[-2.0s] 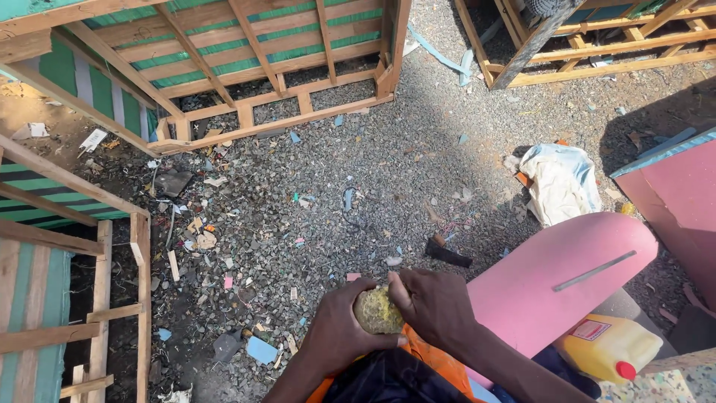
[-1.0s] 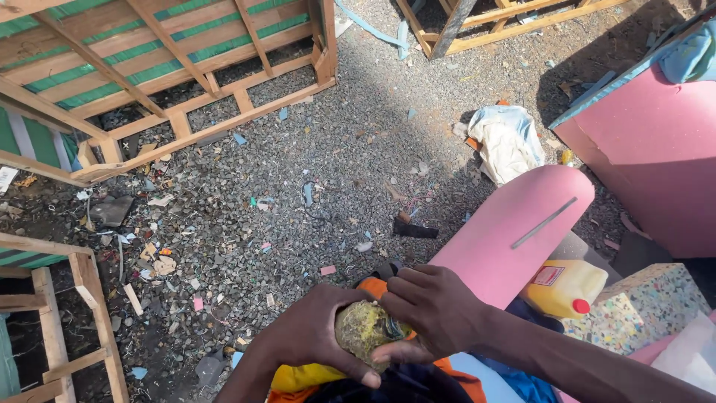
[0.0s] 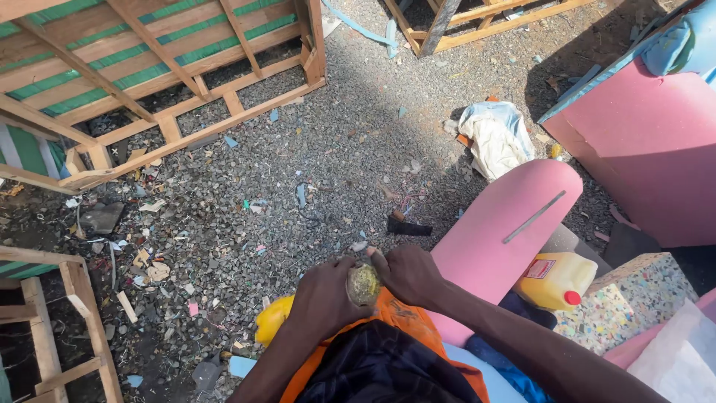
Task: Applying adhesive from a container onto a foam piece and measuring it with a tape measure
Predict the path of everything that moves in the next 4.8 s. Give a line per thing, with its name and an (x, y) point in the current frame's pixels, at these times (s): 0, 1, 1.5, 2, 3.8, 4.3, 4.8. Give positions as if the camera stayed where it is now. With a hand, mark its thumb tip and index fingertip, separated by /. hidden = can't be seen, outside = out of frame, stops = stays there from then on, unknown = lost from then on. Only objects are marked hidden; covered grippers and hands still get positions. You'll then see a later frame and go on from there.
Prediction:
plastic bottle of yellow adhesive: (358, 289) (344, 301) (343, 319) (340, 297) hidden (535, 336) (500, 274)
thin metal blade: (534, 216) (534, 216) (534, 216) (534, 216) (507, 224) (506, 227) (407, 180)
left hand: (377, 311)/(353, 258) (368, 334)/(342, 295) (369, 353)/(357, 304) (362, 308)/(329, 274) (493, 245)/(485, 239) (492, 231)/(491, 225) (416, 197)/(416, 182)
right hand: (370, 250)/(402, 275) (360, 267)/(383, 279) (357, 288)/(382, 288) (354, 259)/(381, 274) unknown

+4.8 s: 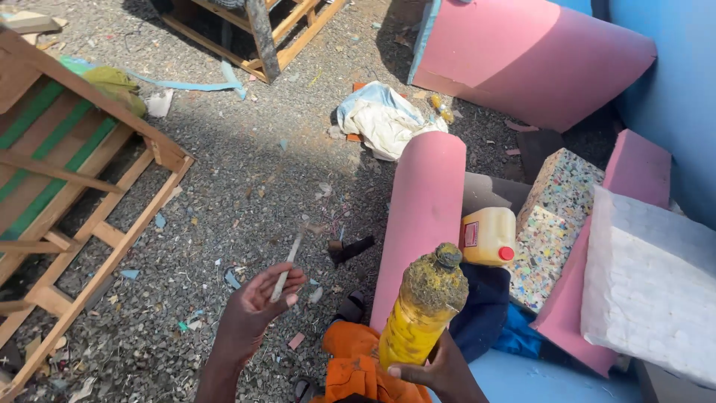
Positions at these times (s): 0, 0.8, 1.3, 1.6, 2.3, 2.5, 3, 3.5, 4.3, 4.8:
plastic bottle of yellow adhesive: (423, 310) (301, 369) (293, 357) (320, 328) (382, 298) (355, 300) (337, 319) (332, 328) (313, 387) (301, 330)
thin metal blade: (286, 269) outside outside outside outside outside outside outside outside outside
left hand: (295, 297)/(294, 269) outside/(217, 341) (238, 388)/(237, 363) outside outside outside outside outside outside outside
right hand: (390, 364)/(402, 314) outside/(326, 347) (321, 357)/(307, 313) (349, 337)/(326, 293) (388, 292)/(377, 262) (359, 309)/(352, 254) (338, 330)/(334, 273) (330, 348)/(334, 281) outside/(296, 344) (267, 368)/(302, 293)

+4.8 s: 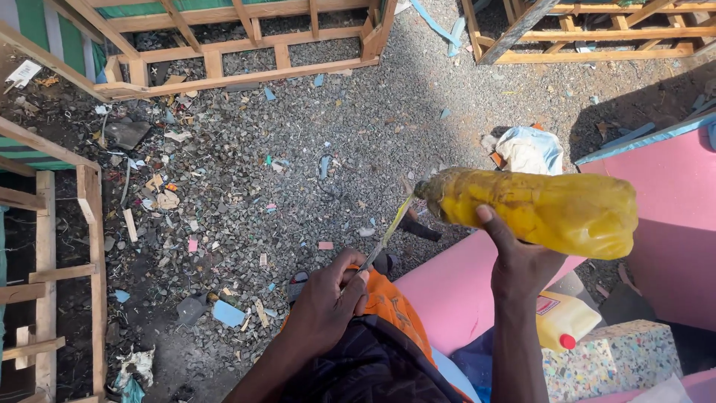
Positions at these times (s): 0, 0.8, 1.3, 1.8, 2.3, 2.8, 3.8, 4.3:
plastic bottle of yellow adhesive: (529, 209) (519, 212) (513, 231) (469, 227) (453, 217) (474, 199) (480, 198) (472, 203)
thin metal blade: (390, 229) (392, 221) (375, 207) (421, 182) (418, 166) (387, 181) (381, 173) (381, 177)
left hand: (366, 275)/(367, 277) (362, 273)/(362, 272) (347, 258)/(356, 254) (360, 240)/(370, 261) (364, 235)/(367, 261) (366, 235)/(365, 263) (355, 232)/(371, 250) (356, 227)/(366, 248)
right hand: (483, 211)/(547, 191) (498, 210)/(535, 197) (525, 232)/(525, 219) (498, 237)/(479, 219) (486, 229)/(462, 208) (505, 203)/(482, 184) (472, 198)/(488, 185) (477, 202)/(484, 193)

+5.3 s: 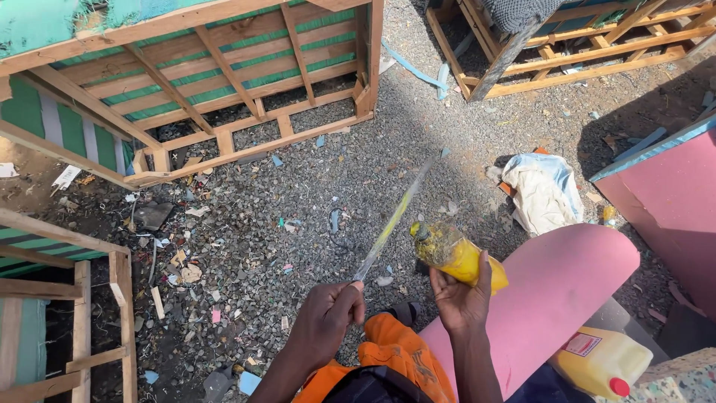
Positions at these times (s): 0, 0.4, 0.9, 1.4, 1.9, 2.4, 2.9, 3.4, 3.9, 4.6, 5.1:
plastic bottle of yellow adhesive: (459, 255) (428, 268) (458, 243) (458, 223) (450, 256) (466, 243) (462, 248) (470, 249) (447, 258) (474, 258) (486, 256)
thin metal blade: (394, 221) (396, 221) (374, 236) (368, 277) (372, 265) (371, 256) (370, 257) (381, 246) (371, 243) (380, 256) (393, 256)
left hand: (361, 284)/(359, 326) (364, 282)/(363, 324) (351, 287)/(358, 319) (348, 312)/(354, 336) (351, 307)/(358, 337) (349, 308)/(338, 338) (345, 309)/(341, 323) (343, 308)/(334, 319) (344, 292)/(336, 307) (333, 300)/(330, 305) (337, 294)/(342, 320)
right hand: (484, 255)/(462, 252) (450, 263)/(429, 262) (486, 242)/(462, 231) (488, 222)/(470, 204) (461, 253)/(461, 245) (470, 241)/(475, 233) (467, 247)/(472, 238) (473, 245)/(479, 241) (457, 258)/(460, 253) (486, 258)/(480, 253) (510, 261)/(488, 251)

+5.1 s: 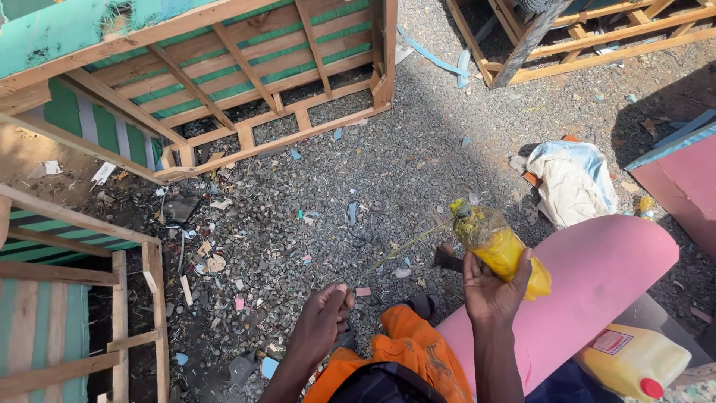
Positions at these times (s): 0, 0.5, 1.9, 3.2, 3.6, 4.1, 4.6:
plastic bottle of yellow adhesive: (501, 249) (484, 237) (424, 233) (408, 251) (439, 227) (428, 230) (477, 271)
thin metal blade: (403, 247) (320, 237) (346, 225) (353, 210) (360, 218) (345, 229) (122, 301)
left hand: (346, 284)/(351, 310) (287, 281)/(289, 289) (325, 279)/(326, 286) (326, 268)/(332, 291) (320, 281)/(323, 307) (310, 280)/(316, 305) (115, 319)/(126, 342)
right hand: (526, 253)/(504, 243) (499, 232)/(495, 232) (431, 228)/(431, 226) (427, 249)/(412, 246) (460, 227)/(442, 229) (448, 228)/(432, 228) (492, 258)/(476, 268)

